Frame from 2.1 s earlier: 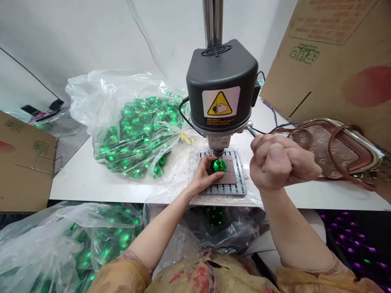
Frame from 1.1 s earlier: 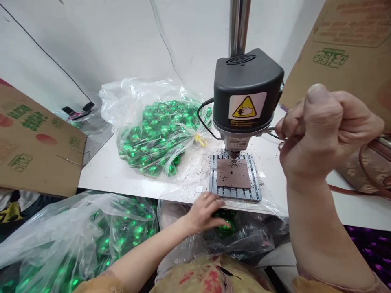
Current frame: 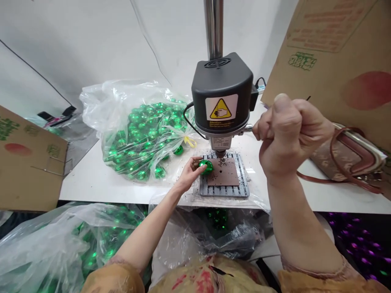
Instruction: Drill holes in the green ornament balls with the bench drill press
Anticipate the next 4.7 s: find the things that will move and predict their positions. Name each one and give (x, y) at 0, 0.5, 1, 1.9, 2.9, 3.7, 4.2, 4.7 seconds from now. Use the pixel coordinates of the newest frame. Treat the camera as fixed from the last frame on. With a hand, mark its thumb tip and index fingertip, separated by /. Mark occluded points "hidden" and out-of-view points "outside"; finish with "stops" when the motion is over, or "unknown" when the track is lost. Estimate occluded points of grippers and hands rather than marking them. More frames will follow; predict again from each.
green ornament ball: (206, 168) (218, 166) (222, 168) (221, 168) (217, 225) hidden hidden hidden
green ornament ball: (178, 151) (178, 151) (178, 151) (178, 151) (178, 151) (201, 158) (220, 166) (223, 166)
left hand: (207, 164)/(204, 158) (223, 169)/(215, 158) (227, 175)/(220, 161) (228, 176)/(220, 162) (223, 222)/(215, 201) (197, 156)/(198, 149) (224, 172)/(217, 160) (227, 174)/(221, 160)
right hand: (278, 99)/(277, 136) (278, 105)/(279, 136) (277, 108)/(280, 142) (263, 148)/(282, 169) (279, 102)/(276, 139) (279, 104)/(276, 140) (279, 106)/(280, 141) (273, 128)/(277, 156)

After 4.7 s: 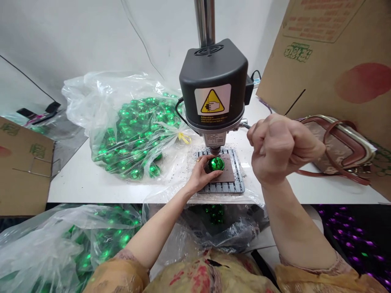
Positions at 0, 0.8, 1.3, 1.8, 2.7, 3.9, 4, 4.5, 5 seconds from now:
green ornament ball: (217, 164) (216, 165) (216, 209) hidden hidden hidden hidden hidden hidden
green ornament ball: hidden hidden hidden hidden (210, 164) (216, 165) (217, 165) (216, 164) (213, 178)
left hand: (222, 171)/(216, 157) (223, 171)/(216, 158) (231, 224)/(221, 201) (160, 158)/(163, 154) (215, 168)/(211, 157) (223, 171)/(215, 158) (223, 171)/(215, 159) (223, 171)/(215, 158) (224, 183)/(213, 173)
right hand: (269, 124)/(273, 153) (255, 151)/(272, 170) (276, 85)/(270, 130) (278, 87)/(266, 132) (278, 92)/(272, 134) (263, 141)/(276, 162) (260, 144)/(279, 164) (254, 152)/(270, 169) (273, 80)/(268, 127)

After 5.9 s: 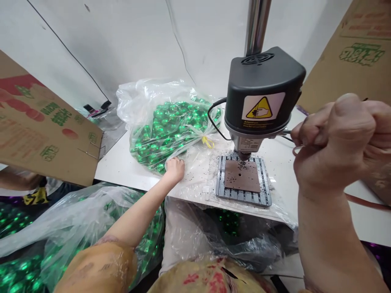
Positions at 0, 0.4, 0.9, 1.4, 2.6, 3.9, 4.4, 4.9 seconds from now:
green ornament ball: (169, 166) (183, 166) (210, 165) (234, 161) (243, 169) (241, 171) (230, 224) hidden
left hand: (179, 167)/(180, 165) (183, 171)/(183, 169) (204, 158)/(207, 156) (235, 167)/(228, 153) (247, 176)/(240, 163) (246, 176)/(236, 164) (218, 189)/(220, 185) (192, 149)/(192, 144)
right hand: (340, 99)/(319, 143) (342, 104)/(315, 146) (343, 106)/(316, 149) (339, 110)/(332, 152) (328, 130)/(324, 165) (334, 97)/(326, 143) (341, 93)/(323, 140) (343, 100)/(323, 144)

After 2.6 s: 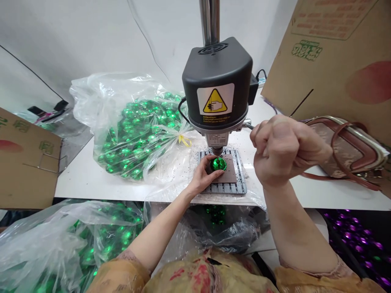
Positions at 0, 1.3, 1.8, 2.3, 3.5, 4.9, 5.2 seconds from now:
green ornament ball: (218, 165) (217, 167) (211, 221) hidden hidden hidden hidden
green ornament ball: hidden hidden hidden hidden (218, 165) (219, 165) (219, 200)
left hand: (224, 171)/(217, 159) (223, 171)/(213, 161) (198, 188)/(200, 183) (170, 150)/(169, 145) (225, 172)/(218, 159) (225, 171)/(216, 158) (229, 205)/(219, 190)
right hand: (274, 124)/(277, 156) (276, 91)/(276, 136) (280, 87)/(273, 133) (283, 94)/(274, 137) (279, 100)/(279, 141) (272, 117)/(277, 152) (278, 69)/(276, 118)

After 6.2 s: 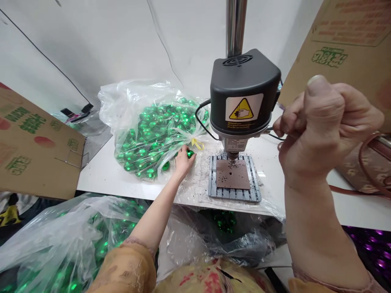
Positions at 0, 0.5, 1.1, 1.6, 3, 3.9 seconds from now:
drill press feed lever: (271, 129) (272, 131) (273, 130) (274, 130) (272, 132) (270, 137)
green ornament ball: (189, 154) (225, 162) (223, 160) (234, 165) stops
left hand: (196, 153)/(191, 149) (224, 161)/(218, 157) (221, 161)/(216, 152) (230, 170)/(228, 159) (236, 177)/(229, 164) (236, 178)/(228, 164)
right hand: (315, 81)/(300, 128) (315, 85)/(300, 131) (317, 86)/(306, 133) (318, 87)/(305, 133) (299, 130)/(301, 161) (281, 158)/(300, 179)

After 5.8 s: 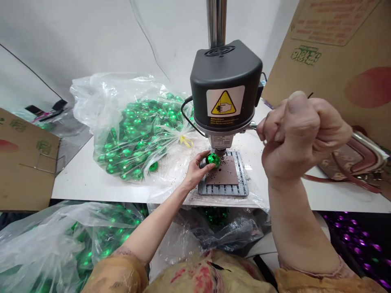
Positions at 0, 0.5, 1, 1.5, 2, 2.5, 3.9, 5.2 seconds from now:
green ornament ball: (213, 160) (219, 165) (218, 163) (222, 165) (222, 165) (221, 166) hidden hidden
left hand: (215, 164)/(210, 152) (222, 172)/(215, 159) (219, 168)/(214, 157) (225, 171)/(217, 159) (225, 173)/(218, 159) (225, 174)/(218, 160) (182, 166)/(183, 163) (206, 157)/(202, 150)
right hand: (292, 96)/(285, 141) (292, 99)/(284, 142) (295, 97)/(289, 143) (293, 101)/(289, 144) (286, 120)/(286, 156) (275, 145)/(286, 167) (293, 92)/(286, 135) (297, 99)/(280, 142)

